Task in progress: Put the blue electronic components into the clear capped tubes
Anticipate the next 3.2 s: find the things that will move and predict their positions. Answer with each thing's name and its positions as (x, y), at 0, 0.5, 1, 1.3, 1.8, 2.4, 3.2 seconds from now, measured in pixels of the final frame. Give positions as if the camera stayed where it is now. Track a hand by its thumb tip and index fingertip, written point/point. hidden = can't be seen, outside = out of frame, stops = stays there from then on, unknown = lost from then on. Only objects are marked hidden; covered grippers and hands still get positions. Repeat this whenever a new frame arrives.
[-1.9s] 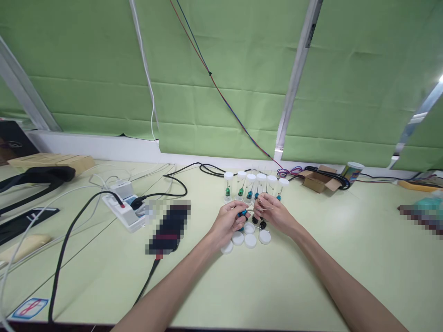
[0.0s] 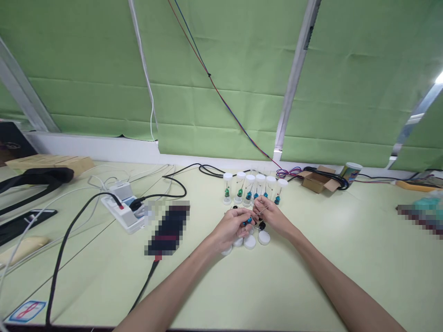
blue electronic component with wire leads: (248, 220) (249, 220) (244, 215) (240, 217) stops
left hand: (256, 213)/(255, 215) (256, 213)/(257, 217) (249, 207)/(249, 209) (245, 208)/(245, 209) stops
right hand: (256, 201)/(258, 208) (254, 201)/(256, 207) (262, 199)/(260, 203) (265, 204)/(258, 203) (266, 209)/(257, 209) (269, 212)/(263, 215) (271, 213)/(267, 216)

